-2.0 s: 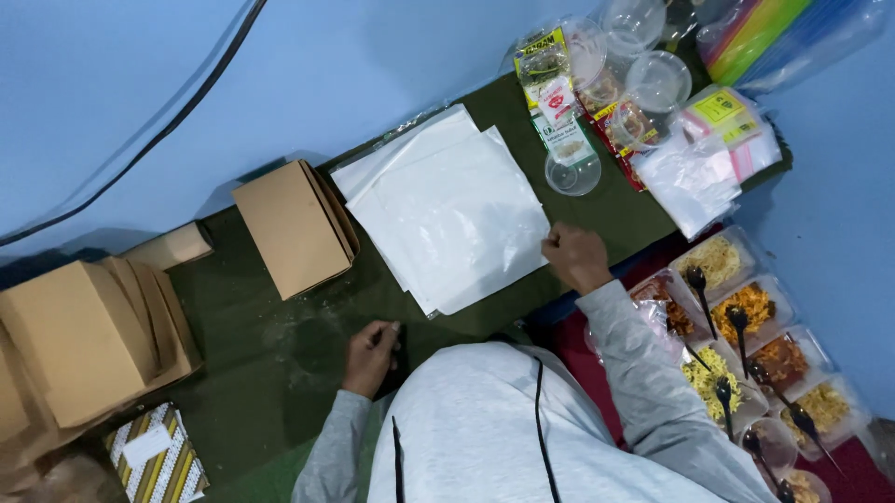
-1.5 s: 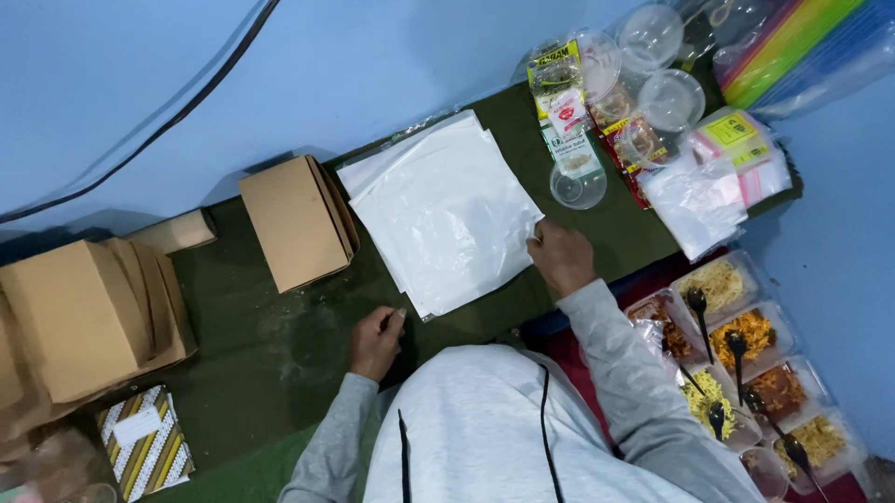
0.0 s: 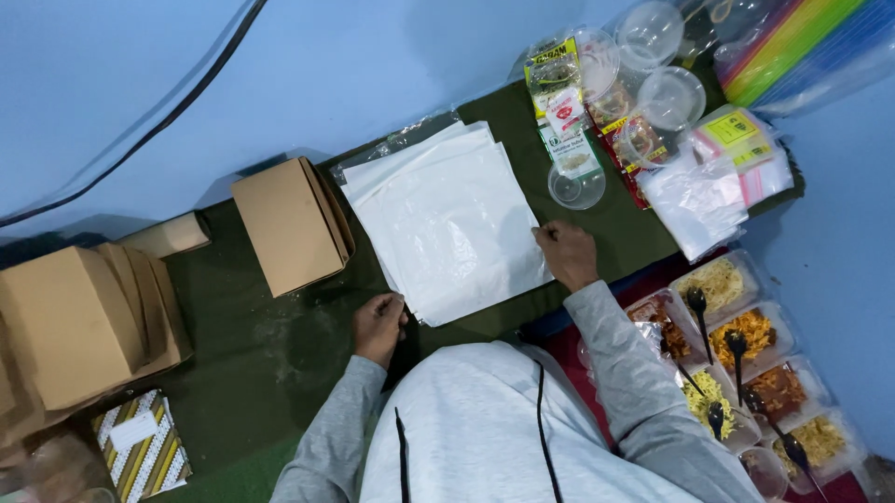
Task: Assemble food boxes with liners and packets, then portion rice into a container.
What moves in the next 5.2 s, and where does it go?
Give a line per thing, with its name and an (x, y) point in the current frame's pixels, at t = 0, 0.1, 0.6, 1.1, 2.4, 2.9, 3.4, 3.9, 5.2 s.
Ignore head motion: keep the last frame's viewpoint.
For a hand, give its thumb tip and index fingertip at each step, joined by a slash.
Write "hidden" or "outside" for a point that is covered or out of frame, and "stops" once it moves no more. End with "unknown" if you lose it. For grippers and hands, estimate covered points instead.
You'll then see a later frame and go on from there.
clear round plastic cup: (576, 183) (576, 183) (576, 183) (577, 182) (609, 187) (691, 299) outside (606, 471) outside
left hand: (402, 300)/(404, 300) (402, 299)/(405, 299) (391, 289)/(376, 279) (394, 271)/(367, 256) (394, 320)/(390, 313) (413, 324)/(409, 319) (439, 331)/(428, 334) (468, 374)/(459, 372) outside
right hand: (537, 231)/(541, 234) (534, 230)/(540, 232) (586, 208)/(595, 209) (577, 207)/(593, 191) (603, 219)/(605, 206) (672, 335)/(679, 328) outside outside outside

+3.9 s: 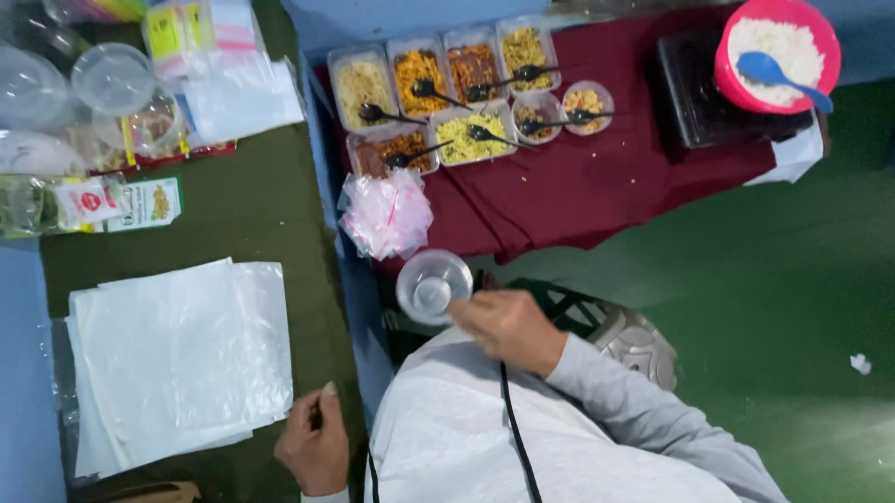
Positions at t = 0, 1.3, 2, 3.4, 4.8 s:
clear round plastic cup: (435, 286) (545, 216) (585, 176) (718, 129) (718, 106)
left hand: (326, 390)/(325, 397) (550, 199)/(548, 187) (592, 160)/(585, 157) (749, 115)/(751, 110) (721, 75)/(736, 81)
right hand: (459, 318)/(451, 310) (587, 208)/(575, 194) (627, 161)/(604, 150) (758, 120)/(723, 94) (795, 101)/(805, 101)

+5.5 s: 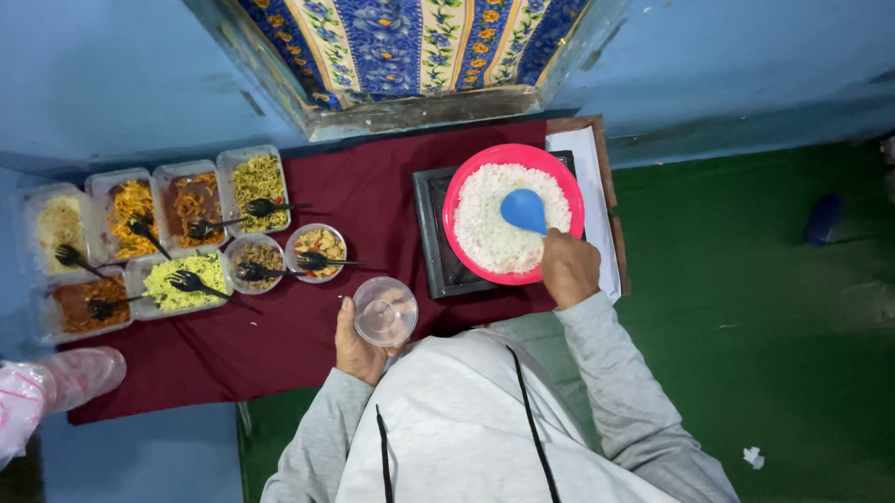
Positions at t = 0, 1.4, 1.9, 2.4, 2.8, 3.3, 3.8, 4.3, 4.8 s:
clear round plastic cup: (383, 312) (360, 315) (358, 318) (361, 318) (362, 314) (363, 315) stops
blue rice paddle: (527, 214) (494, 251) (512, 233) (529, 228) (528, 225) (540, 220) (527, 218) (533, 210) (524, 224)
left hand: (344, 295)/(392, 298) (325, 301)/(378, 297) (322, 301)/(376, 300) (323, 300)/(377, 305) (327, 294)/(376, 307) (327, 297)/(376, 306) stops
right hand: (550, 244)/(553, 252) (513, 278)/(521, 280) (532, 263)/(539, 266) (544, 263)/(548, 266) (541, 261)/(547, 263) (548, 256)/(552, 256) (537, 247)/(543, 251) (544, 246)/(551, 242) (535, 256)/(540, 263)

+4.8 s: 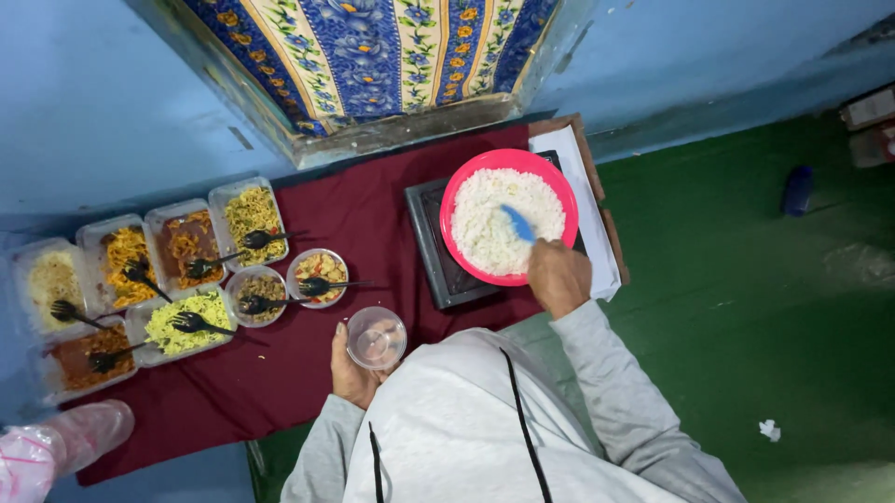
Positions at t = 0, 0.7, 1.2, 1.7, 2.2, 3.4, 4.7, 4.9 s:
clear round plastic cup: (376, 338) (369, 343) (372, 342) (367, 340) (367, 340) (373, 337) (441, 276) (433, 278)
blue rice paddle: (520, 224) (513, 215) (532, 206) (513, 217) (521, 222) (512, 220) (470, 264) (454, 270)
left hand: (338, 323)/(389, 324) (332, 327)/(381, 328) (333, 324)/(384, 324) (326, 324)/(378, 325) (331, 327)/(379, 325) (340, 322)/(383, 321) (410, 251)/(451, 268) (401, 252)/(441, 266)
right hand: (536, 253)/(541, 259) (531, 242)/(535, 247) (547, 238)/(552, 239) (531, 246)/(537, 249) (548, 253)/(548, 254) (534, 239)/(534, 248) (500, 295)/(496, 281) (490, 301)/(487, 283)

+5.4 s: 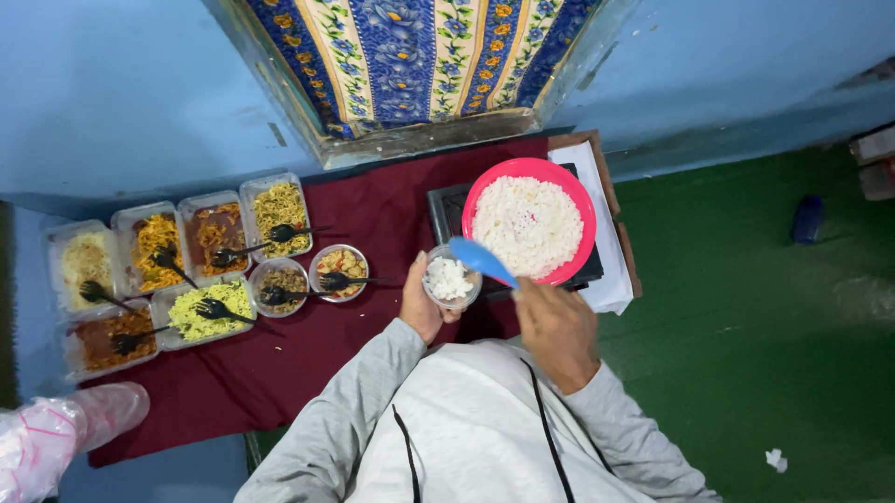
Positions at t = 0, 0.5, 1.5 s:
clear round plastic cup: (450, 277) (435, 281) (421, 283)
blue rice paddle: (484, 263) (540, 208) (548, 218)
left hand: (421, 249)/(462, 267) (406, 255)/(452, 271) (387, 258)/(435, 270)
right hand: (518, 296)/(517, 283) (560, 233)/(564, 224) (571, 242)/(575, 240)

